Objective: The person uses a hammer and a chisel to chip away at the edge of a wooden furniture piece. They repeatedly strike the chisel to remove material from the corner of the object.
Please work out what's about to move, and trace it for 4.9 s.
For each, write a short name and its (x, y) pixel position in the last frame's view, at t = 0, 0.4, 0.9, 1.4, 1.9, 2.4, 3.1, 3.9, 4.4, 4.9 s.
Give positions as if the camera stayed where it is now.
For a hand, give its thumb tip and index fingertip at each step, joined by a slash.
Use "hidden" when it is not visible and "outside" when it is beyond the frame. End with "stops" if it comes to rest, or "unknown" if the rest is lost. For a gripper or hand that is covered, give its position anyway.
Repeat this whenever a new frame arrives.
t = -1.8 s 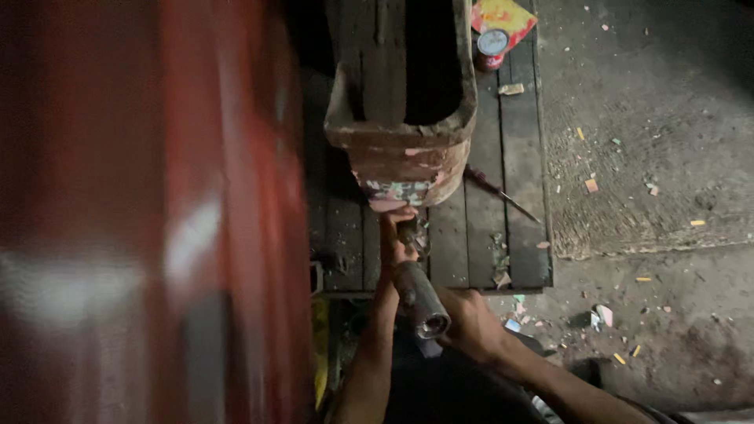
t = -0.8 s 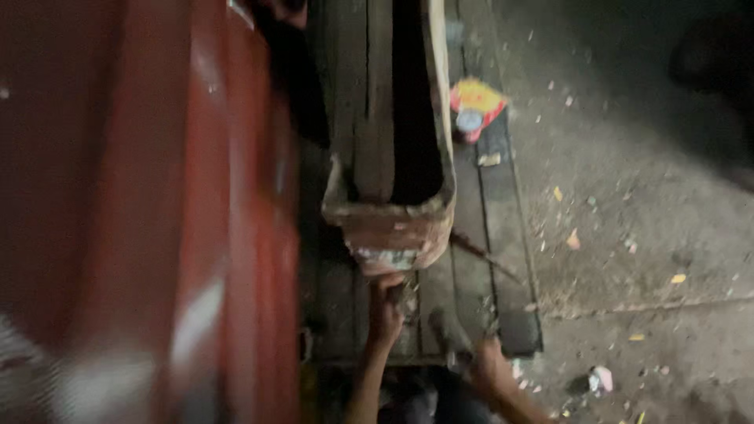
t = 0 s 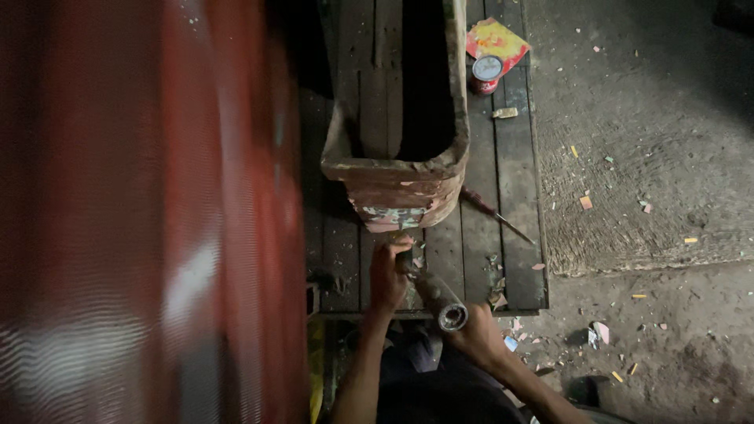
metal-headed hammer: (439, 302) (437, 303) (453, 317) (539, 372) (462, 294) (457, 298) (473, 305) (467, 303) (470, 307) (473, 292)
chisel with black and yellow handle: (404, 258) (417, 255) (422, 255) (427, 255) (407, 272) (411, 265) (424, 266) (428, 262) (430, 259) (431, 256)
left hand: (405, 256)/(406, 246) (412, 271)/(422, 248) (412, 262)/(426, 242) (426, 260)/(430, 242) (397, 280)/(408, 260) (408, 268)/(418, 253) (424, 268)/(433, 252) (435, 266)/(436, 254) (440, 256)/(432, 252) (435, 256)/(435, 248)
right hand: (446, 324)/(455, 324) (436, 327)/(448, 320) (446, 328)/(448, 322) (478, 348)/(472, 321) (456, 312)/(468, 315) (452, 318)/(459, 318) (463, 317)/(467, 305) (451, 315)/(450, 301) (453, 312)/(453, 296) (460, 305)/(457, 289)

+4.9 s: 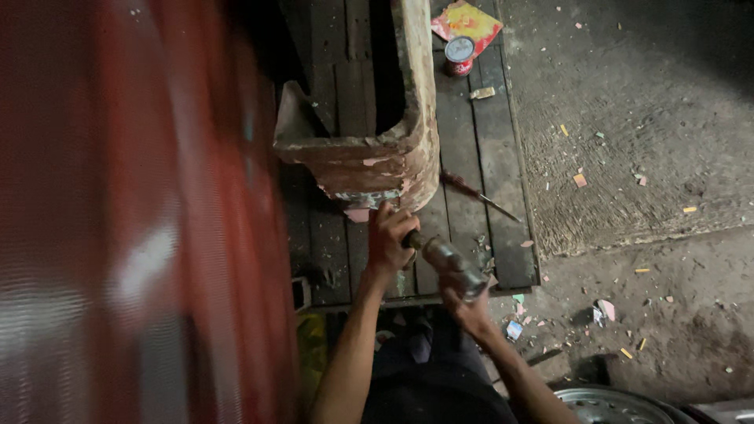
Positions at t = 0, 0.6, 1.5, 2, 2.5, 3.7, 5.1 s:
metal-headed hammer: (455, 270) (455, 287) (466, 290) (459, 293) (463, 291) (475, 300) (448, 274)
chisel with black and yellow handle: (410, 238) (378, 260) (413, 252) (414, 252) (416, 252) (405, 259) (342, 240)
left hand: (415, 237)/(413, 230) (388, 251)/(386, 251) (416, 247)/(420, 239) (418, 251)/(423, 237) (419, 250)/(424, 238) (415, 246)/(408, 249) (356, 230)/(344, 225)
right hand: (442, 284)/(440, 269) (451, 289)/(449, 276) (448, 298)/(449, 277) (442, 301)/(442, 282) (445, 296)/(448, 278) (460, 314)/(459, 302) (446, 291)/(447, 290)

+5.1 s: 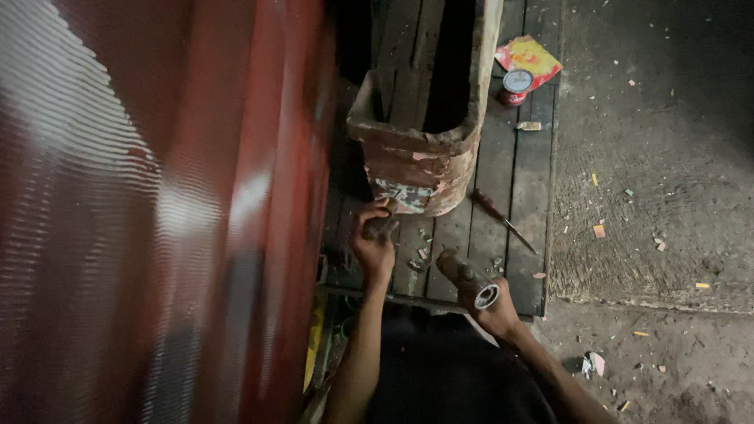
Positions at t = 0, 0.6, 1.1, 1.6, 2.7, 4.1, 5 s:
metal-headed hammer: (467, 279) (435, 276) (400, 277) (407, 273) (407, 289) (430, 288) (437, 283)
chisel with black and yellow handle: (379, 227) (387, 225) (394, 228) (395, 224) (403, 233) (401, 236) (384, 224)
left hand: (393, 222)/(385, 214) (396, 222)/(396, 216) (400, 232)/(403, 219) (399, 218)/(406, 213) (413, 233)/(413, 220) (407, 237)/(410, 226) (386, 220)/(388, 214)
right hand: (462, 294)/(463, 293) (440, 304)/(449, 280) (414, 298)/(413, 273) (421, 297)/(425, 287) (420, 314)/(421, 304) (437, 315)/(441, 303) (445, 311)/(450, 298)

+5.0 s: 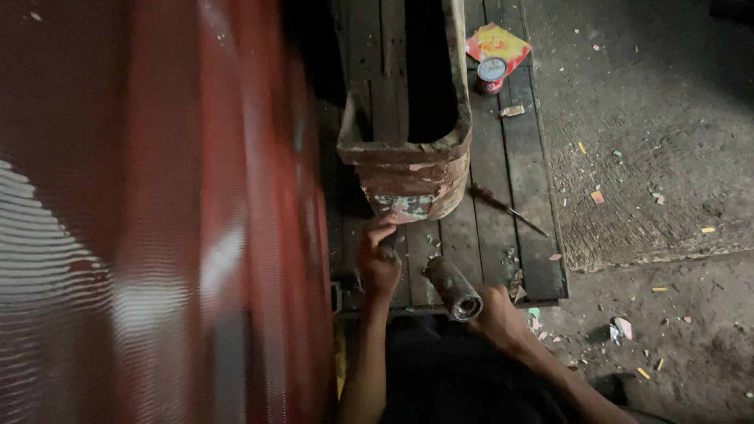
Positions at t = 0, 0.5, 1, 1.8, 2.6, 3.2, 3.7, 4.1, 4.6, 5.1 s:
metal-headed hammer: (454, 290) (455, 286) (441, 285) (366, 353) (413, 294) (344, 367) (379, 294) (381, 301) (347, 316) (367, 315)
chisel with black and yellow handle: (388, 241) (378, 241) (376, 238) (376, 236) (373, 240) (374, 237) (390, 240) (369, 239) stops
left hand: (389, 236)/(390, 231) (390, 239)/(383, 231) (387, 234)/(378, 226) (388, 228)/(381, 220) (391, 233)/(375, 229) (389, 232)/(374, 227) (402, 241)/(382, 232) (383, 240)/(359, 231) (396, 238)/(376, 229) (390, 234)/(370, 229)
right hand: (468, 317)/(470, 303) (465, 308)/(466, 298) (453, 309)/(451, 301) (407, 361)/(401, 340) (433, 314)/(438, 298) (390, 356)/(383, 338) (410, 312)/(408, 295) (408, 322)/(409, 309) (383, 351)/(379, 338) (401, 334)/(400, 303)

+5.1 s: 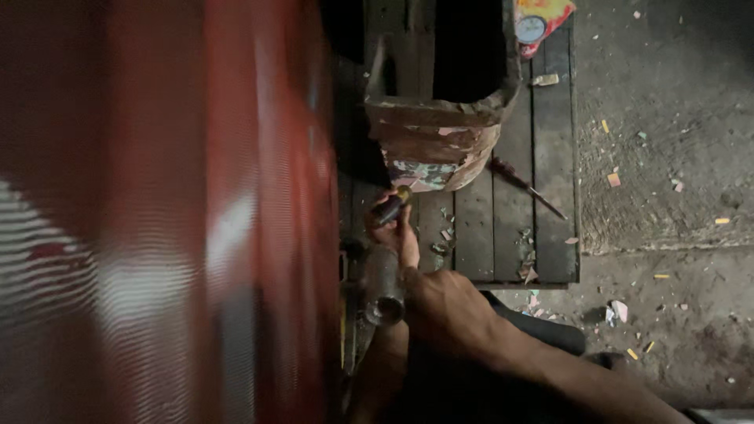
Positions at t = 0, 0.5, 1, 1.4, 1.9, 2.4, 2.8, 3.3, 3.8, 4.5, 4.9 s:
metal-headed hammer: (382, 286) (395, 263) (360, 266) (352, 268) (351, 271) (437, 249) (458, 242) (388, 272) (468, 225) (460, 241) (435, 252)
chisel with black and yellow handle: (390, 206) (382, 205) (385, 207) (388, 207) (387, 204) (381, 205) (383, 204) (394, 202) (388, 207) (402, 205) (415, 207)
left hand: (407, 202)/(386, 195) (401, 202)/(374, 194) (403, 201)/(379, 195) (409, 201)/(386, 196) (405, 196)/(386, 191) (402, 198)/(379, 193) (402, 195)/(382, 192) (410, 197)/(396, 188) (403, 202)/(396, 192) (407, 199)/(407, 196) (425, 210)/(423, 201)
right hand: (416, 308)/(416, 276) (426, 310)/(404, 259) (397, 316)/(380, 270) (388, 324)/(373, 283) (394, 322)/(377, 274) (474, 293)/(467, 249) (480, 278)/(468, 242) (422, 306)/(408, 267) (478, 253)/(483, 228) (469, 270)/(474, 247) (458, 290)/(455, 260)

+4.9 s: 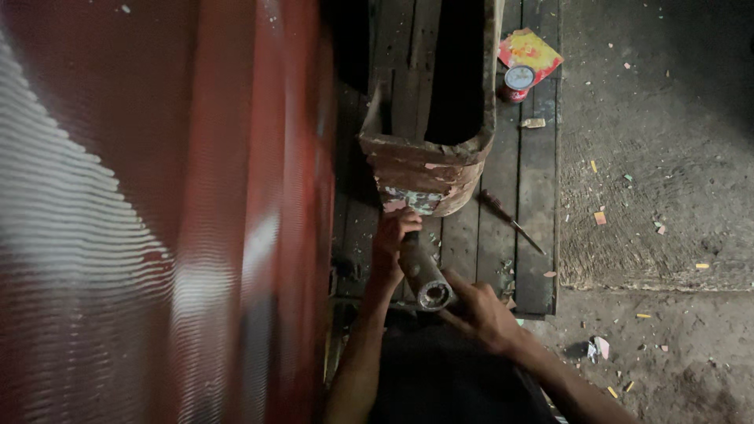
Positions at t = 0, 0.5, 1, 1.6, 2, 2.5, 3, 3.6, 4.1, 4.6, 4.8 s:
metal-headed hammer: (424, 276) (420, 277) (433, 286) (440, 316) (452, 265) (451, 286) (422, 288) (428, 287) (433, 287) (443, 298) (449, 301)
chisel with black and yellow handle: (409, 232) (413, 233) (414, 237) (411, 238) (395, 235) (391, 240) (393, 233) (394, 241) (405, 243) stops
left hand: (418, 235)/(416, 228) (418, 229)/(419, 222) (428, 245)/(422, 234) (420, 235)/(418, 226) (403, 229)/(406, 216) (403, 232)/(395, 231) (401, 236)/(398, 226) (409, 238)/(404, 233) (423, 247)/(414, 239) (411, 233)/(408, 238) (418, 231)/(416, 235)
right hand: (443, 312)/(442, 284) (444, 303)/(437, 268) (450, 316)/(448, 283) (450, 337)/(449, 312) (462, 288)/(470, 286) (462, 307)/(464, 296) (436, 314)/(437, 303) (443, 313)/(444, 300) (447, 312)/(449, 302) (457, 324)/(463, 316) (459, 325)/(465, 318)

